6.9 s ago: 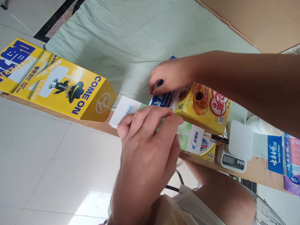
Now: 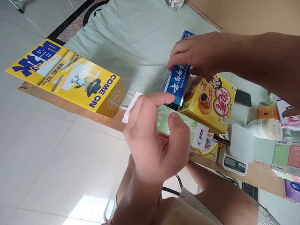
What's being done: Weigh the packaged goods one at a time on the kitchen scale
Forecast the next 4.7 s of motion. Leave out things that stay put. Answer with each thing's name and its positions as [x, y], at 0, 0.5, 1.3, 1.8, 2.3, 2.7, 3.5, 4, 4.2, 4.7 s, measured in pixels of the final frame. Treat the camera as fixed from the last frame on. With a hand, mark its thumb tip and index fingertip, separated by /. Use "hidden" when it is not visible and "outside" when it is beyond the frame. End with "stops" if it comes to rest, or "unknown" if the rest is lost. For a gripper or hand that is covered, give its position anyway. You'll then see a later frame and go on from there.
blue toothpaste box: [188, 85] [176, 79] [177, 78] [180, 71] stops
cream Dove jar: [265, 129] [265, 129] [265, 129] [265, 129] [265, 129] [267, 123] [276, 142] [282, 152] stops
left hand: [166, 113]/[184, 107] [166, 112]/[183, 103] [164, 113]/[180, 109] [167, 120]/[183, 122] unknown

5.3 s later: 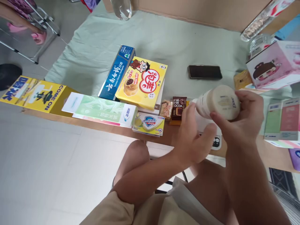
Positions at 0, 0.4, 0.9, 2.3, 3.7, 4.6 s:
cream Dove jar: [218, 104] [178, 81] [176, 81] stops
pink toothpaste box: [290, 122] [290, 122] [290, 122] outside [214, 111] [159, 86]
left hand: [215, 122]/[203, 104] [191, 112]/[194, 106] [195, 113]/[197, 106] outside [213, 133]/[213, 127] outside/[43, 109]
right hand: [206, 114]/[231, 92] [172, 94]/[180, 71] [208, 90]/[213, 80] unknown

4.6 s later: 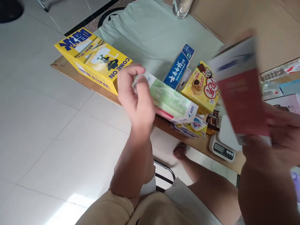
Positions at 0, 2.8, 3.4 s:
pink toothpaste box: [241, 94] [179, 88] [179, 88]
green toothpaste box: hidden [273, 141] [256, 134]
left hand: [135, 69]/[143, 74] [263, 177]/[268, 155] [244, 151]/[239, 138]
right hand: [232, 133]/[255, 117] [259, 151]/[253, 143] [243, 150]/[247, 145]

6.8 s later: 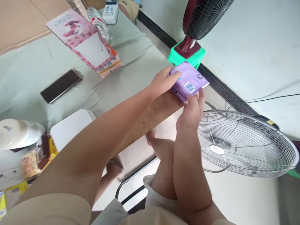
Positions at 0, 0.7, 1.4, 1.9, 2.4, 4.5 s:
purple soft pack: [188, 81] [68, 139] [70, 141] outside outside outside
left hand: [177, 73]/[176, 78] outside/[28, 161] [27, 205]/[12, 173] unknown
right hand: [189, 96]/[198, 87] [71, 154]/[70, 135] [68, 154]/[70, 137] outside outside [139, 97]/[132, 99]

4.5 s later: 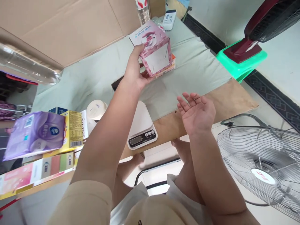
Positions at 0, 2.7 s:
right hand: [202, 95]/[192, 97] outside

